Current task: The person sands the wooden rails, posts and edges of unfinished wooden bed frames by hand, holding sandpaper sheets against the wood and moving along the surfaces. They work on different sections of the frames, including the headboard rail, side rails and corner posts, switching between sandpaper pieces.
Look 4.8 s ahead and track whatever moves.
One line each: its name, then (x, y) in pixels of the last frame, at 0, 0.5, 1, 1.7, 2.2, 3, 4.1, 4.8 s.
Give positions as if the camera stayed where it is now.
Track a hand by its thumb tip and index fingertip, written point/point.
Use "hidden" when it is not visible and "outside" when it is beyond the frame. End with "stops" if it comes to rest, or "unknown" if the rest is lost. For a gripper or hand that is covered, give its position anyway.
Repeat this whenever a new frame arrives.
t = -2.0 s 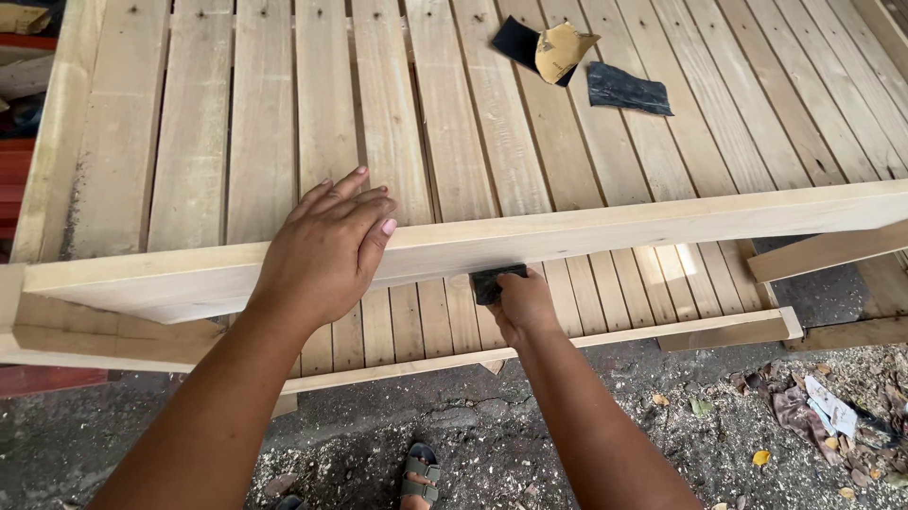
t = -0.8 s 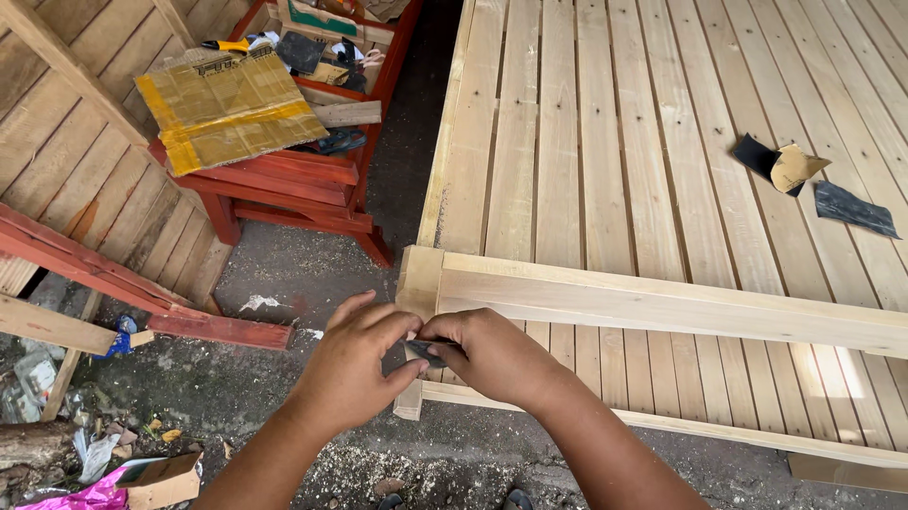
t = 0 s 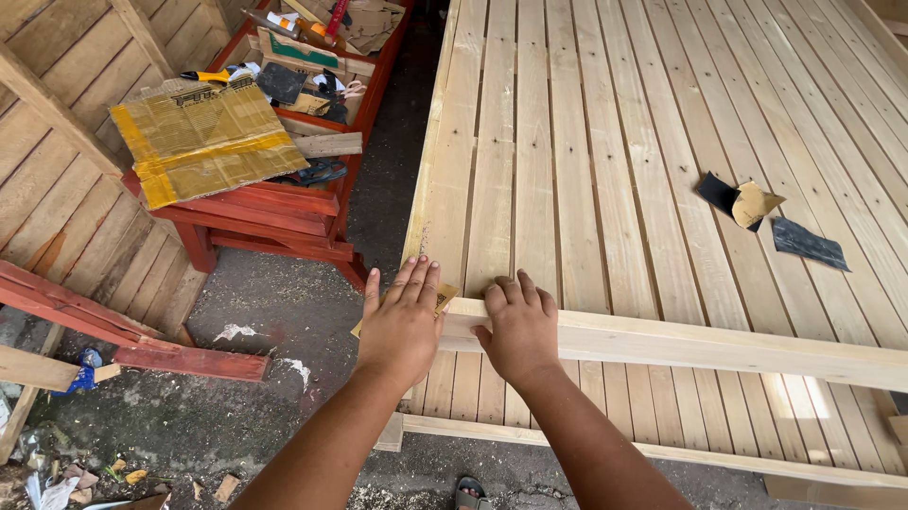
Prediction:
black sandpaper sheet with yellow backing: (426, 305) (419, 302) (428, 298) (418, 301) (412, 304) (391, 285) (398, 283) (386, 307)
left hand: (437, 315)/(428, 268) (439, 320)/(437, 278) (435, 312)/(429, 277) (434, 314)/(433, 283) (427, 330)/(429, 298) (398, 300)/(394, 292) (401, 311)/(391, 284) (390, 321)/(385, 299)
right hand: (481, 330)/(493, 293) (481, 334)/(496, 299) (472, 327)/(480, 293) (472, 330)/(479, 296) (471, 330)/(481, 296) (448, 327)/(455, 287) (436, 353)/(436, 284) (424, 357)/(429, 288)

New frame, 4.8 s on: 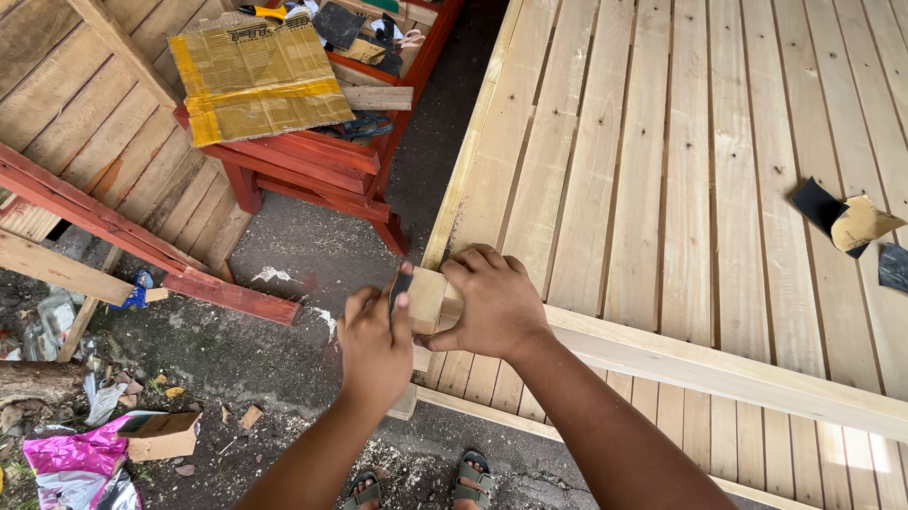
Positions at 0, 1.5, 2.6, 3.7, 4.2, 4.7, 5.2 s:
black sandpaper sheet with yellow backing: (400, 288) (402, 322) (407, 268) (416, 256) (414, 291) (475, 272) (422, 256)
left hand: (401, 303)/(401, 278) (410, 312)/(412, 280) (412, 278)/(406, 255) (449, 276)/(448, 249) (432, 322)/(442, 279) (462, 279)/(444, 284) (438, 271)/(421, 283)
right hand: (431, 348)/(448, 274) (431, 348)/(450, 265) (436, 346)/(461, 267) (463, 309)/(472, 276) (466, 314)/(478, 280) (484, 321)/(500, 275) (483, 320)/(494, 282)

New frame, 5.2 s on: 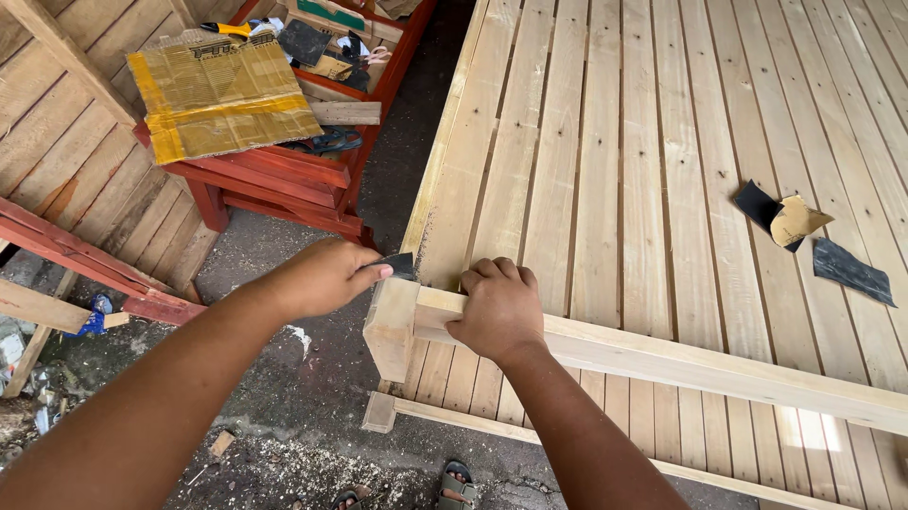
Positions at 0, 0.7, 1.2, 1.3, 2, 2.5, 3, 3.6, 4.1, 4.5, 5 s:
black sandpaper sheet with yellow backing: (396, 265) (394, 273) (449, 290) (440, 288) (420, 277) (412, 278) (385, 307) (395, 295) (406, 270) (412, 277) (392, 250)
left hand: (412, 279)/(395, 291) (407, 283)/(399, 292) (427, 291)/(426, 284) (418, 295)/(416, 289) (409, 300)/(420, 279) (423, 312)/(437, 279) (371, 333)/(389, 303) (397, 307)/(408, 277) (408, 289)/(412, 264) (410, 296)/(420, 265) (390, 259)/(402, 244)

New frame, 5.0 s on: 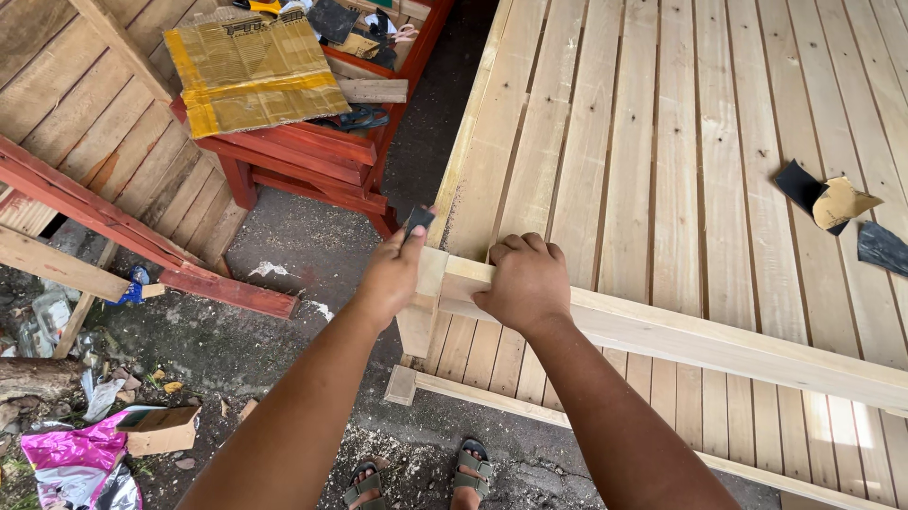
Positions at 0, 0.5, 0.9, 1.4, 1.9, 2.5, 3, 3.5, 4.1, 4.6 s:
black sandpaper sheet with yellow backing: (418, 222) (335, 285) (336, 230) (499, 330) (494, 363) (434, 290) (419, 296) (404, 302) (427, 298) (427, 297)
left hand: (417, 231)/(428, 217) (332, 297)/(338, 297) (312, 196)/(335, 208) (444, 241)/(445, 226) (473, 256)/(488, 248) (466, 247)/(493, 234) stops
right hand: (480, 299)/(497, 267) (466, 312)/(490, 258) (318, 314)/(381, 236) (485, 352)/(540, 325) (467, 374)/(520, 359) (408, 299)/(425, 302) (434, 278)/(413, 306) (384, 294)/(435, 293) (404, 316)/(412, 315) (404, 309)/(422, 311)

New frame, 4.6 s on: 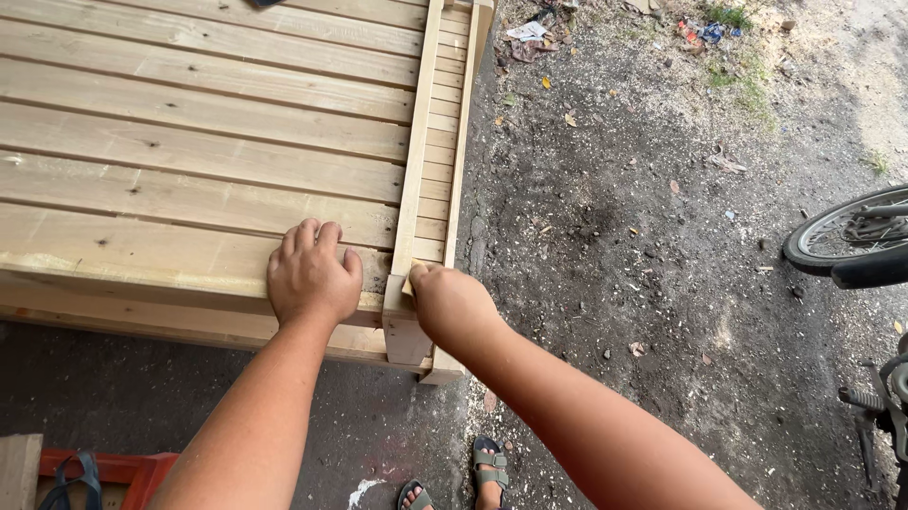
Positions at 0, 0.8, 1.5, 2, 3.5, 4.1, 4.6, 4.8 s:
black sandpaper sheet with yellow backing: (411, 279) (410, 281) (422, 254) (431, 259) stops
left hand: (348, 253)/(332, 231) (349, 253)/(332, 232) (350, 252)/(333, 232) (350, 253)/(334, 233) (436, 315)/(441, 285) (439, 309)/(443, 286) (435, 312)/(446, 289) (432, 314)/(443, 287)
right hand: (427, 298)/(424, 284) (430, 304)/(429, 289) (437, 300)/(427, 273) (427, 293)/(430, 253) outside/(490, 494) outside outside/(461, 504) (463, 487)/(442, 293)

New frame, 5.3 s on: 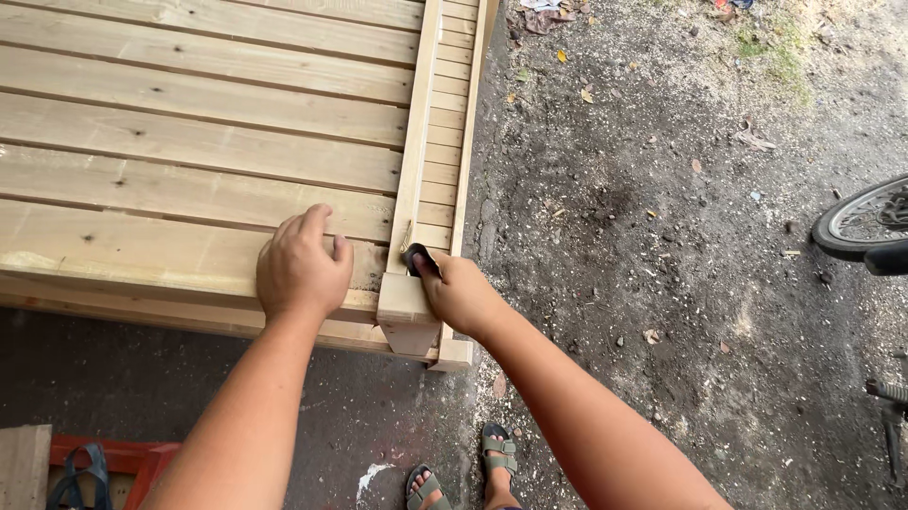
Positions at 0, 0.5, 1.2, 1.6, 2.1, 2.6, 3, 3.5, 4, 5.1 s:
black sandpaper sheet with yellow backing: (416, 255) (429, 289) (480, 325) (442, 268) (450, 308) (454, 280) (456, 301) (446, 319) (447, 277) (453, 284)
left hand: (331, 238)/(319, 216) (332, 236)/(330, 226) stops
right hand: (419, 268)/(425, 279) (440, 295)/(414, 263) (462, 322)/(493, 277) (430, 265)/(433, 222) (440, 288)/(445, 246) (442, 291)/(442, 250) (444, 299)/(443, 257) (437, 306)/(433, 263) (435, 285)/(432, 246) (439, 283)/(442, 246)

